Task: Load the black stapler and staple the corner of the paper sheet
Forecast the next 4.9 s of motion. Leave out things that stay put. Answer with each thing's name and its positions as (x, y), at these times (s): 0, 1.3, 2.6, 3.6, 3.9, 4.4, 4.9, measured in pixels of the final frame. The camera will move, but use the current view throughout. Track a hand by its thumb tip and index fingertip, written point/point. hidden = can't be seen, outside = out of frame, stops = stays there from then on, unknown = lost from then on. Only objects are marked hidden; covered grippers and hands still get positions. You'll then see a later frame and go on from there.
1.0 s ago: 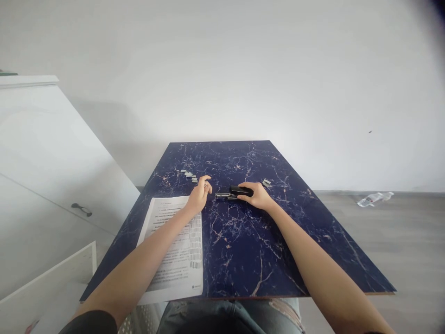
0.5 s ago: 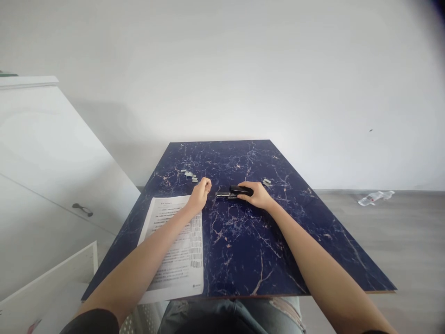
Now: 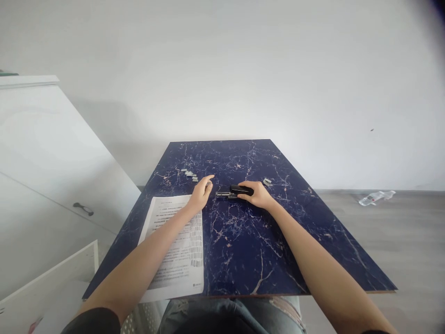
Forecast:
strip of staples: (209, 182) (213, 185) (219, 191) stops
left hand: (213, 184)/(215, 177) (214, 186)/(216, 183) (222, 193)/(223, 192) (220, 197)/(225, 193) (220, 195)/(223, 189) (212, 189)/(213, 192) (213, 188)/(215, 192)
right hand: (239, 195)/(237, 188) (239, 195)/(237, 188) (238, 195)/(237, 188) (238, 195)/(237, 188) (238, 195)/(237, 188) (242, 196)/(240, 188) (247, 199)/(246, 193)

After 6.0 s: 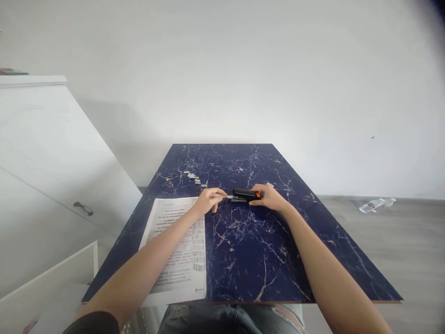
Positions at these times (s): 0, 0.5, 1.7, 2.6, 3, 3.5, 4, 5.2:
black stapler: (246, 196) (246, 195) (242, 195) (262, 204) (277, 214) (278, 215) stops
printed paper sheets: (175, 249) (175, 249) (175, 249) (175, 249) (175, 249) (175, 249) (175, 249) (198, 239)
left hand: (224, 198)/(226, 198) (228, 203)/(230, 190) (225, 196)/(213, 205) (231, 213)/(218, 215) (232, 214)/(218, 215) (231, 213)/(218, 215) (222, 216)/(218, 217) (195, 182)/(189, 188)
right hand: (250, 203)/(252, 197) (250, 203)/(251, 197) (251, 186)/(243, 192) (263, 209)/(263, 202) (278, 219)/(272, 212) (272, 219)/(271, 210) (216, 233)/(231, 234) (215, 241)/(223, 235)

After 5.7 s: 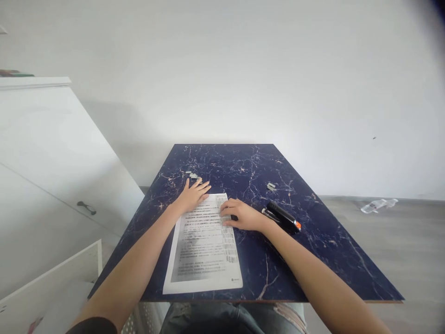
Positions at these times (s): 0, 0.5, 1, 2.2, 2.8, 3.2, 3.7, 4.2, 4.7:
printed paper sheets: (204, 238) (207, 233) (205, 231) (204, 234) (224, 218) (211, 200) (219, 188) stops
left hand: (208, 195)/(212, 186) (198, 188)/(200, 180) (198, 188)/(198, 178) (197, 189)/(195, 180) (211, 197)/(215, 189) (199, 186)/(201, 179) (206, 195)/(209, 186) (205, 193)/(208, 184) (204, 192)/(207, 184)
right hand: (224, 225)/(221, 219) (227, 216)/(226, 214) (225, 220)/(221, 202) (228, 209)/(226, 195) (244, 185)/(244, 188) (233, 199)/(232, 196) (240, 191)/(238, 189) (239, 193)/(241, 191) (241, 190)/(242, 190)

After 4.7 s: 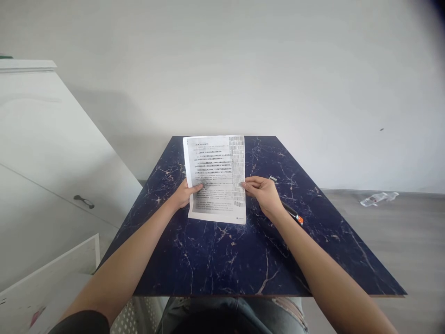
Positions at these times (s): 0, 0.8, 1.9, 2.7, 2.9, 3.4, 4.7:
black stapler: (290, 212) (290, 212) (261, 200) (257, 199) (257, 199) (254, 200) (252, 201)
left hand: (203, 186)/(205, 177) (203, 186)/(206, 177) (206, 185)/(208, 177) (212, 190)/(213, 182) stops
right hand: (242, 184)/(242, 183) (243, 183)/(242, 182) (257, 204)/(256, 200) (248, 185)/(253, 196) (246, 184)/(253, 195) (244, 184)/(252, 195) (244, 179)/(248, 188)

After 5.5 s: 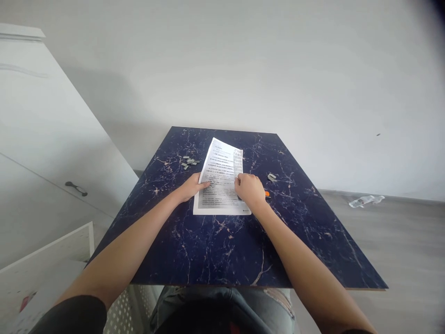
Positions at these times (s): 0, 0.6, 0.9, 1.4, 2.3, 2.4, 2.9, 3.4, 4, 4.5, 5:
printed paper sheets: (222, 179) (221, 179) (221, 179) (213, 173) (214, 182) (214, 181) (215, 184) (214, 185) (210, 194) (199, 203) (187, 218)
left hand: (214, 184)/(215, 177) (214, 184)/(215, 177) (213, 184)/(215, 177) (205, 180)/(206, 172) (204, 182)/(205, 175) (204, 180)/(205, 171) (212, 187)/(217, 176) (216, 195)/(224, 192) (218, 206)/(227, 201) (217, 213)/(226, 199) (208, 228)/(219, 203)
right hand: (238, 179)/(239, 186) (236, 183)/(234, 185) (252, 170)/(253, 181) (262, 170)/(269, 182) (251, 175)/(258, 186) (251, 175)/(258, 186) (247, 175)/(255, 190) (243, 178)/(253, 192) stops

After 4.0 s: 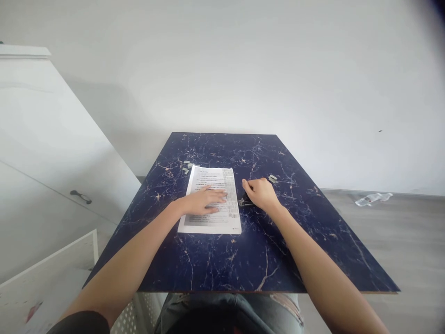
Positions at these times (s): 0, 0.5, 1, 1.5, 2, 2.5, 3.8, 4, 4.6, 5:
black stapler: (252, 199) (252, 199) (252, 199) (252, 199) (256, 200) (253, 196) (243, 189) (242, 189) stops
printed paper sheets: (211, 198) (200, 207) (189, 222) (189, 226) (178, 233) (174, 233) stops
left hand: (219, 210)/(229, 205) (218, 217)/(227, 202) (210, 232)/(221, 206) (209, 235)/(221, 210) (201, 241)/(215, 213) (203, 227)/(212, 213) (207, 171)/(217, 171) (202, 169)/(214, 170) stops
right hand: (244, 181)/(253, 195) (243, 181)/(253, 195) (243, 181)/(254, 194) (243, 181)/(256, 194) (245, 182)/(256, 194) (250, 199)/(251, 195) (254, 190)/(246, 184) (254, 190)/(246, 184) (249, 191)/(244, 182) (241, 194)/(237, 186)

